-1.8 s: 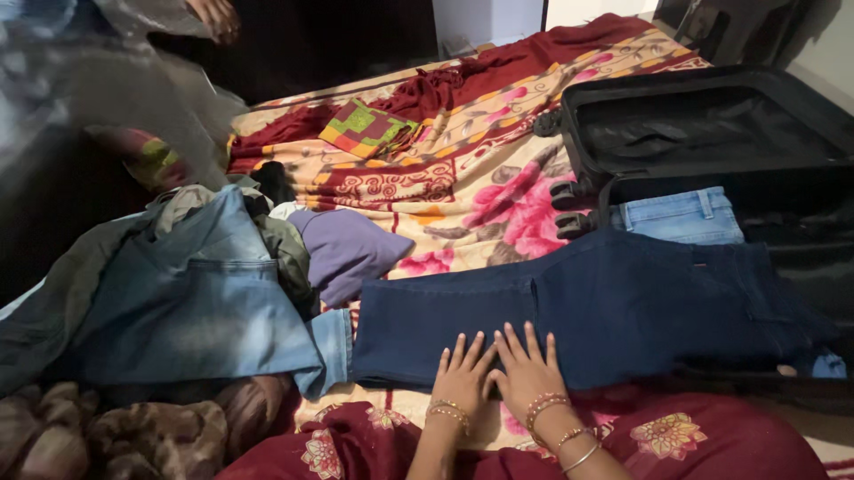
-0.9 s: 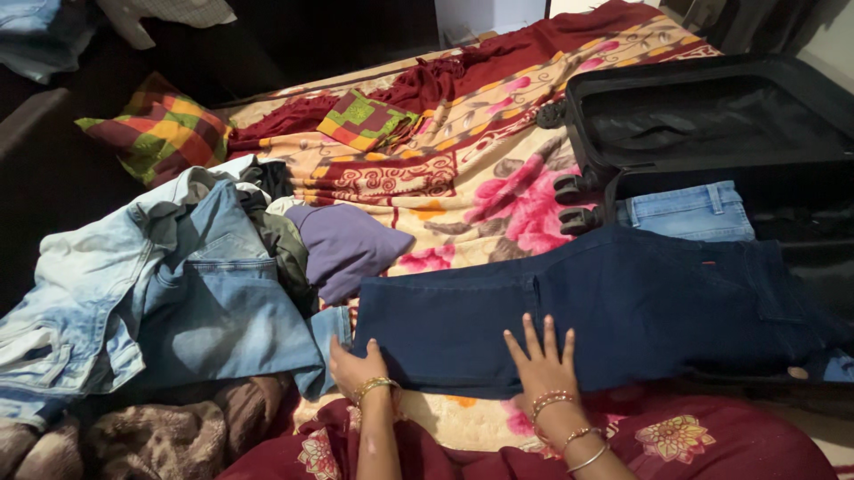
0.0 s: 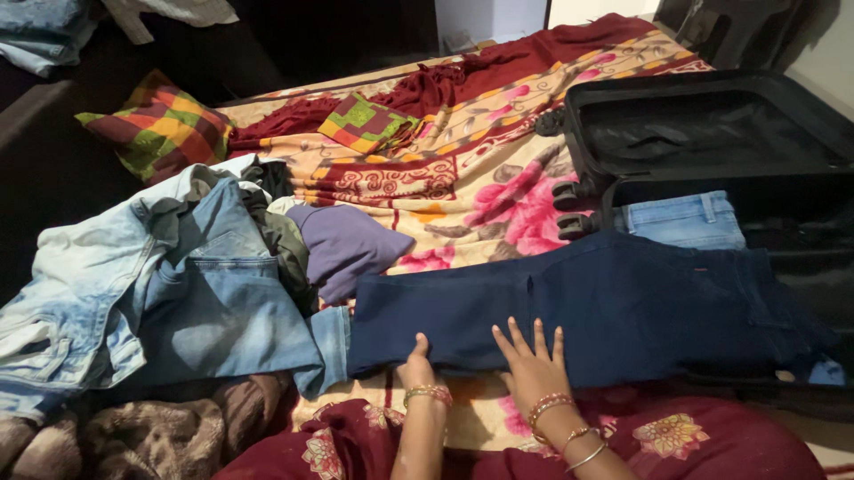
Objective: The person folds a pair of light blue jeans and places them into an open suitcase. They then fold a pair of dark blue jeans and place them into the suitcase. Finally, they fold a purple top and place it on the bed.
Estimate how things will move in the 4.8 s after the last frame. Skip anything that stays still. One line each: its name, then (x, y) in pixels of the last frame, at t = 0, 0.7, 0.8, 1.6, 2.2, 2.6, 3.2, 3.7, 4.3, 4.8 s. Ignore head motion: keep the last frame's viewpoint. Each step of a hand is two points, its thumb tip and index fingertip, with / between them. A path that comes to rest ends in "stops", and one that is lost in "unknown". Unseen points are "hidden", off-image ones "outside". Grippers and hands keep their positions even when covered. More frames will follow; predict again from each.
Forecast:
dark blue jeans: (587, 317) (494, 342) (495, 343) (542, 332) (493, 340) (481, 340) (483, 347) stops
left hand: (419, 332)/(421, 340) (365, 310)/(361, 320) (383, 306)/(368, 300) (478, 335)/(462, 316) (411, 361)/(380, 323) (399, 356)/(375, 336) (396, 362)/(384, 338) (387, 368)/(378, 335) (386, 358)/(370, 335) (469, 403)/(456, 347)
right hand: (502, 376)/(493, 325) (430, 395)/(426, 347) (453, 393)/(447, 340) (594, 328)/(613, 315) (570, 354)/(594, 340) (469, 331)/(462, 309) (396, 289)/(396, 284) (386, 297)/(380, 279) (404, 252)/(412, 248) (483, 390)/(473, 341)

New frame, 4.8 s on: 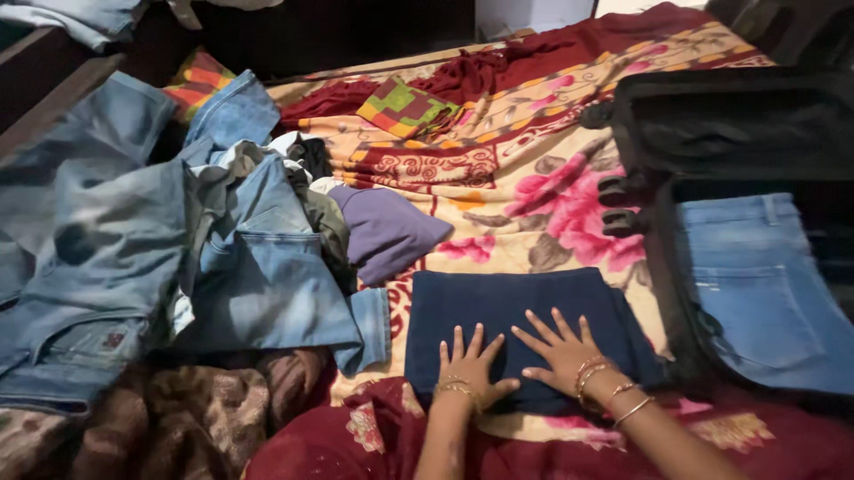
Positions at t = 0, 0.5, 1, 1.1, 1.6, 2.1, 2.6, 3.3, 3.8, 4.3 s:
left hand: (512, 387)/(500, 332) (483, 388)/(501, 368) (526, 406)/(508, 380) (516, 377)/(505, 364) (511, 367)/(506, 327) (517, 315)/(505, 284) (480, 305)/(455, 276) (496, 350)/(460, 319) (513, 340)/(505, 308) (508, 312)/(500, 281)
right hand: (526, 375)/(516, 327) (618, 368)/(586, 351) (616, 406)/(582, 378) (587, 392)/(559, 365) (520, 366)/(516, 327) (516, 320)/(512, 284) (511, 320)/(527, 277) (527, 359)/(543, 319) (520, 345)/(515, 310) (515, 319)/(514, 284)

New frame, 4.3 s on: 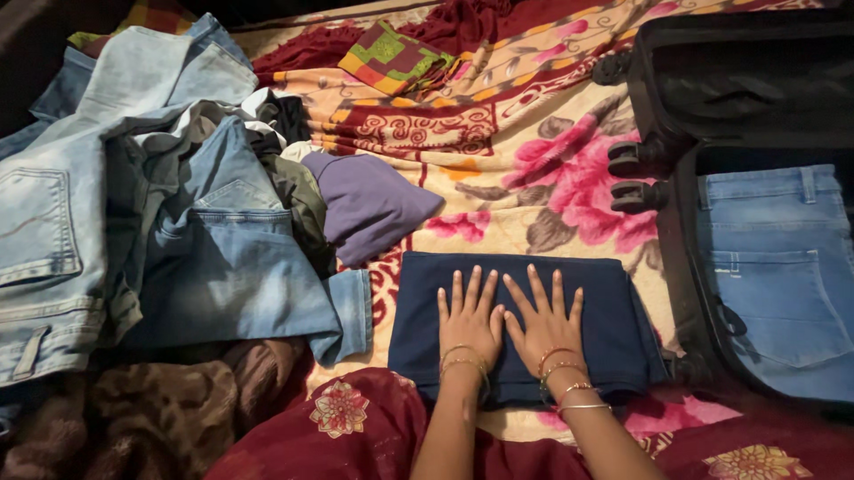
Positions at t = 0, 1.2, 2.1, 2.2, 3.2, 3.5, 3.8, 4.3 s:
left hand: (501, 308)/(493, 272) (456, 350)/(426, 316) (506, 445)/(505, 366) (499, 448)/(505, 367) (463, 402)/(467, 367) (482, 419)/(472, 376) (426, 353)/(392, 342) (441, 342)/(415, 325)
right hand: (508, 316)/(508, 276) (541, 365)/(554, 320) (569, 436)/(528, 366) (564, 434)/(527, 364) (575, 393)/(551, 363) (586, 416)/(553, 370) (566, 443)/(551, 375) (531, 446)/(531, 371)

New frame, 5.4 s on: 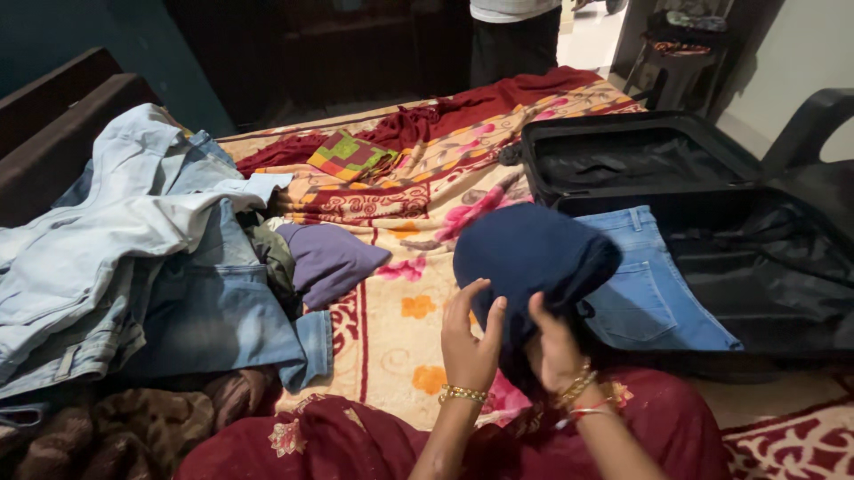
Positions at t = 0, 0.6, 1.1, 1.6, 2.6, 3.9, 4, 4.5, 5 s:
dark blue jeans: (536, 273) (653, 220) (709, 148) (623, 274) (635, 260) (615, 261) (616, 267) (628, 279) (628, 279)
left hand: (501, 301)/(485, 283) (502, 288)/(466, 279) (558, 304)/(532, 290) (545, 305)/(533, 290) (602, 310)/(576, 282) (610, 334)/(620, 314) (610, 318)/(618, 297) (621, 282)/(604, 235) (619, 298)/(601, 261)
right hand: (540, 297)/(517, 285) (767, 212)/(706, 185) (794, 115)/(752, 112) (690, 295)/(668, 293) (655, 253)/(654, 234) (665, 337)/(626, 275) (653, 314)/(628, 261) (600, 249)/(610, 215) (599, 272)/(609, 243)

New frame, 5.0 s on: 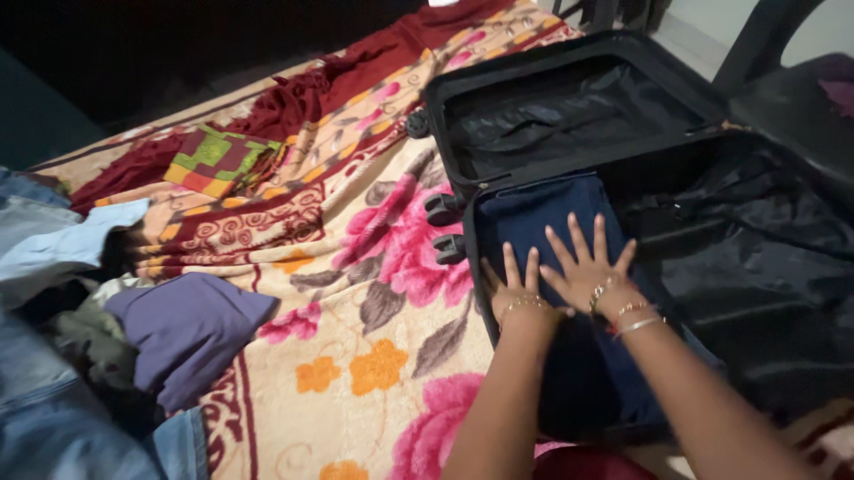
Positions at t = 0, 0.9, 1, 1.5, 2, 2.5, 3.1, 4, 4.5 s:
purple top: (187, 333) (187, 333) (187, 333) (187, 333) (187, 333) (187, 333) (187, 333) (176, 398) (374, 435)
left hand: (571, 313)/(543, 262) (574, 394)/(556, 369) (568, 412)/(553, 372) (515, 450)/(524, 381) (344, 467)/(348, 440) outside/(223, 440) (229, 396)/(203, 359) (254, 419)/(234, 391) outside/(453, 476)
right hand: (543, 275)/(550, 232) (573, 367)/(567, 339) (571, 378)/(567, 359) (507, 406)/(529, 358) outside/(358, 454) outside outside/(286, 435) (346, 429)/(363, 379) (502, 375)/(477, 374)

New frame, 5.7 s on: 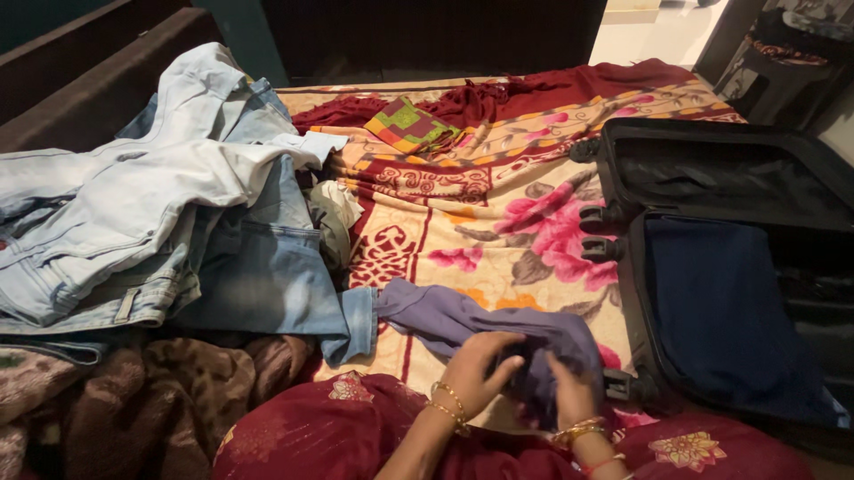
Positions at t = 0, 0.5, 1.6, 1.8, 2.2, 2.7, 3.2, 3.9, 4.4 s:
purple top: (504, 344) (536, 352) (533, 354) (533, 354) (534, 353) (535, 353) (534, 353) (530, 346) (525, 338)
left hand: (519, 366)/(517, 339) (482, 375)/(494, 344) (485, 386)/(495, 345) (485, 387)/(495, 345) (485, 384)/(495, 344) (485, 386)/(495, 344) (486, 386)/(496, 343) (507, 366)/(520, 355) (337, 302)/(316, 284)
right hand: (554, 357)/(558, 347) (630, 350)/(605, 341) (627, 349)/(606, 340) (626, 349)/(602, 339) (626, 349)/(602, 339) (624, 349)/(604, 341) (624, 348)/(601, 338) (609, 346)/(582, 339) (719, 282)/(664, 258)

